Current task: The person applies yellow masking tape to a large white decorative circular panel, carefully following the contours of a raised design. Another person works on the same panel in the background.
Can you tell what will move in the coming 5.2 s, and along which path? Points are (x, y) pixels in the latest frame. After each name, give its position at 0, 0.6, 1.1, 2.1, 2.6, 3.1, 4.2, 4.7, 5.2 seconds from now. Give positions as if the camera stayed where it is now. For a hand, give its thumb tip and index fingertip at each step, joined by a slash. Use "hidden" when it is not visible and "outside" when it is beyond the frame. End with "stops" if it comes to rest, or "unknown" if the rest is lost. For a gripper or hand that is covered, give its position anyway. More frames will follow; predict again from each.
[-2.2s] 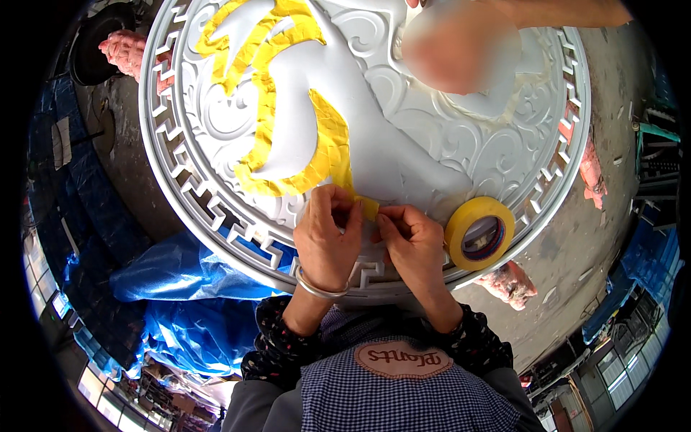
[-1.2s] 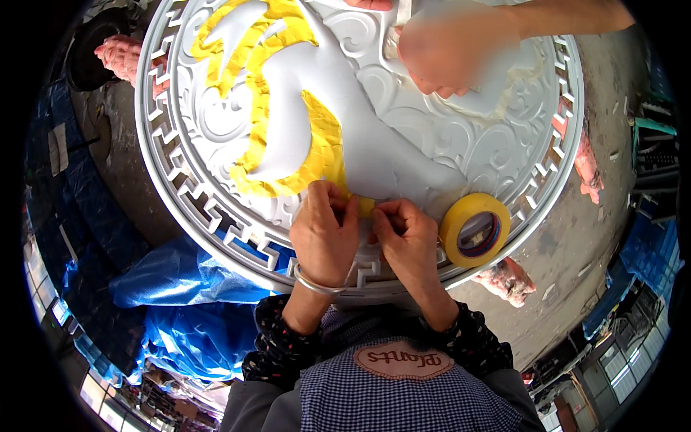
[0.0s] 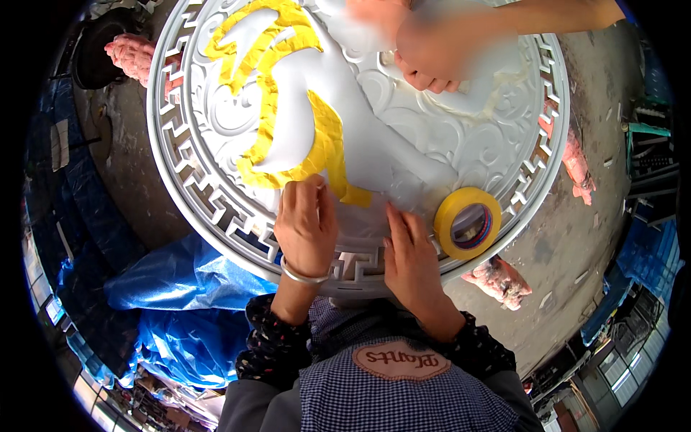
yellow masking tape roll: (468, 222) (467, 217) (447, 256) (446, 240) (488, 206) (483, 197) stops
short piece of yellow tape: hidden hidden hidden hidden (383, 251) (392, 254) (380, 204) (378, 199) (377, 198)
left hand: (333, 197)/(325, 178) (385, 242)/(385, 202) (411, 288)/(416, 275) (404, 274)/(404, 271) (380, 253)/(381, 246) (395, 264)/(394, 244) (363, 206)/(361, 199) (367, 203)/(347, 190) (364, 202)/(347, 189)
right hand: (386, 243)/(384, 208) (440, 250)/(453, 228) (421, 298)/(431, 272) (422, 276)/(417, 263) (461, 240)/(457, 226) (439, 239)/(446, 210) (389, 206)/(396, 204) stops

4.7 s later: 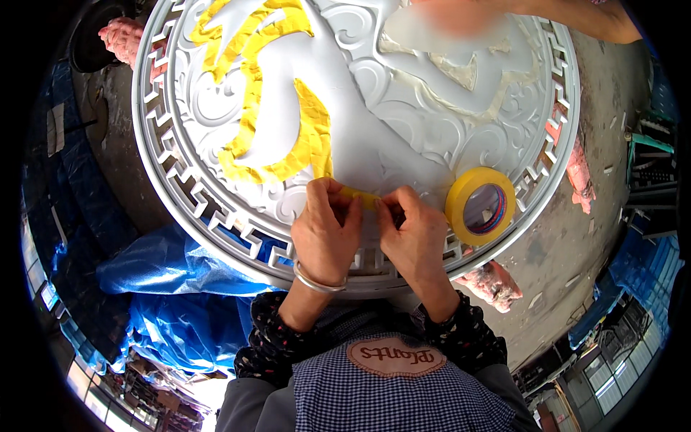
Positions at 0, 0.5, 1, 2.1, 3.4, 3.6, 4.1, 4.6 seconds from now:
yellow masking tape roll: (480, 206) (480, 206) (480, 206) (480, 206) (445, 288) (444, 293) (446, 300) (440, 289)
left hand: (356, 201)/(335, 188) (354, 201)/(336, 186) (353, 199)/(337, 186) (353, 230)/(360, 195) (402, 296)/(408, 292) (398, 301)/(405, 301) (392, 314)/(395, 316) (394, 304)/(393, 292)
right hand: (377, 204)/(386, 205) (377, 202)/(386, 205) (378, 200)/(388, 204) (393, 233)/(381, 194) (421, 314)/(435, 299) (419, 320)/(433, 305) (420, 313)/(419, 300) (412, 310)/(411, 302)

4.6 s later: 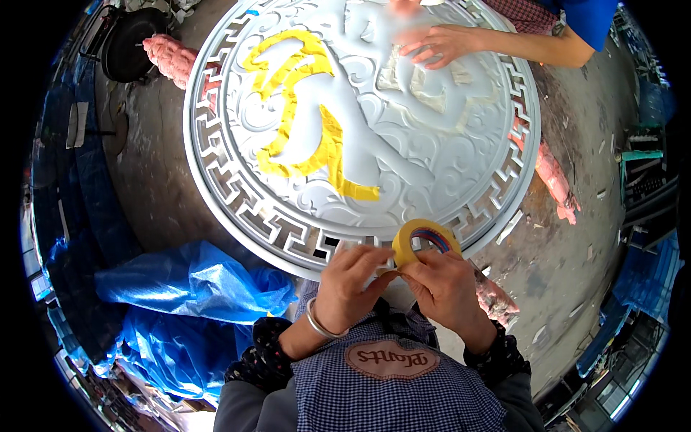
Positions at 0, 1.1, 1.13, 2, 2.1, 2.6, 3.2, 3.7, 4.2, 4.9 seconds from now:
yellow masking tape roll: (426, 247) (460, 209) stops
short piece of yellow tape: hidden (369, 238) (370, 238) (381, 228) (382, 224) (384, 195) (381, 192) stops
left hand: (390, 273)/(389, 254) (368, 241)/(367, 231) (369, 242)/(368, 231) (373, 233)/(364, 222) (373, 231)/(361, 220) (376, 240)/(379, 207) (374, 231)/(378, 199) (373, 231)/(378, 199) (373, 232)/(379, 198) (371, 227)/(375, 194)
right hand: (406, 277)/(405, 268) (441, 238)/(430, 214) (442, 238)/(430, 213) (391, 227)/(395, 229) (394, 222)/(398, 225) (393, 197)/(397, 199) (390, 195)/(395, 200) (390, 195)/(395, 200) (389, 195)/(396, 198) (401, 206)/(400, 187)

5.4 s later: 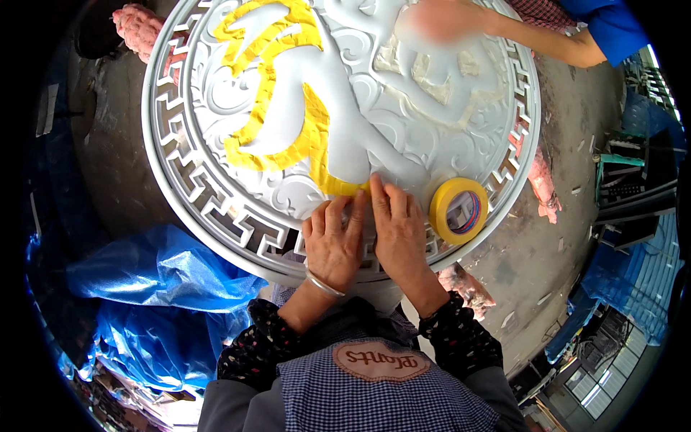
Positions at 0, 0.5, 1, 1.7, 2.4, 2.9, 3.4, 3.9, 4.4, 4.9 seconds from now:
yellow masking tape roll: (459, 211) (458, 209) (446, 229) (414, 260) (407, 263) (430, 243) (458, 187) stops
short piece of yellow tape: hidden hidden hidden hidden hidden hidden (370, 241) (370, 238) (379, 191) (376, 187)
left hand: (354, 225)/(359, 190) (363, 226)/(367, 191) (386, 257)/(392, 226) (391, 275)/(395, 263) (396, 286)/(398, 281) (399, 278)/(397, 271) (371, 246)/(371, 233) (375, 251)/(372, 235) (358, 237)/(357, 207) (366, 231)/(374, 195)
right hand: (382, 215)/(378, 174) (434, 234)/(452, 208) (421, 258)/(437, 242) (409, 278)/(409, 266) (408, 281)/(403, 267) (412, 274)/(408, 269) (437, 219)/(434, 198) (378, 238)/(381, 235) (389, 189)/(395, 185) (384, 185)/(390, 181)

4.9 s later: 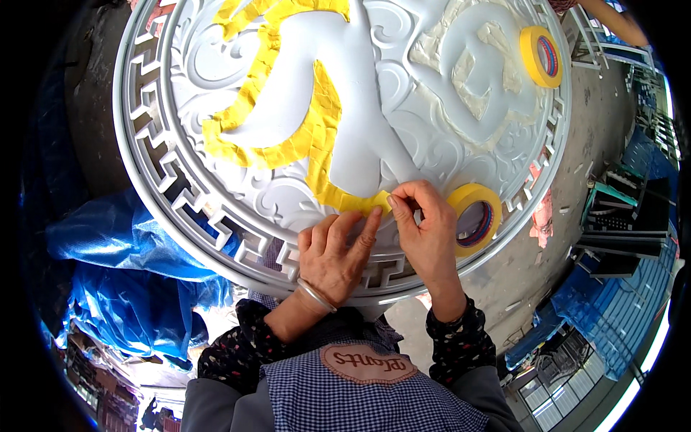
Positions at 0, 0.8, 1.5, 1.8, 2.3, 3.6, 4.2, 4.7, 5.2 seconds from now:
yellow masking tape roll: (472, 219) (472, 219) (472, 219) (472, 219) (472, 219) (472, 219) (472, 219) (472, 219) (466, 238)
right hand: (392, 199)/(400, 196) (390, 198)/(399, 196) (389, 198)/(398, 196) (389, 197)/(397, 196) (386, 197)/(396, 196) (391, 190)/(402, 182) (391, 221)/(393, 177) (415, 231)/(442, 199) (434, 264)/(452, 254)

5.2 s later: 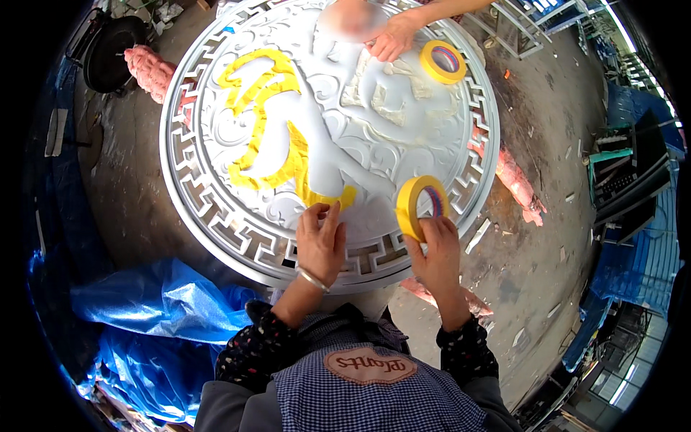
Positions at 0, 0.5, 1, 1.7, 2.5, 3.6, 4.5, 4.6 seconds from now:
yellow masking tape roll: (422, 208) (408, 232) (401, 237) (399, 229) (423, 190) stops
short piece of yellow tape: hidden hidden hidden hidden (351, 229) (355, 195) stops
left hand: (345, 228)/(342, 200) (371, 258)/(375, 250) (367, 257)/(368, 227) (367, 255)/(365, 250) (353, 237)/(349, 220) (353, 234)/(354, 202) stops
right hand: (406, 238)/(417, 225) (394, 261)/(401, 238) (389, 257)/(388, 247) (381, 257)/(373, 246) (363, 233)/(370, 219) (356, 188)/(361, 185) stops

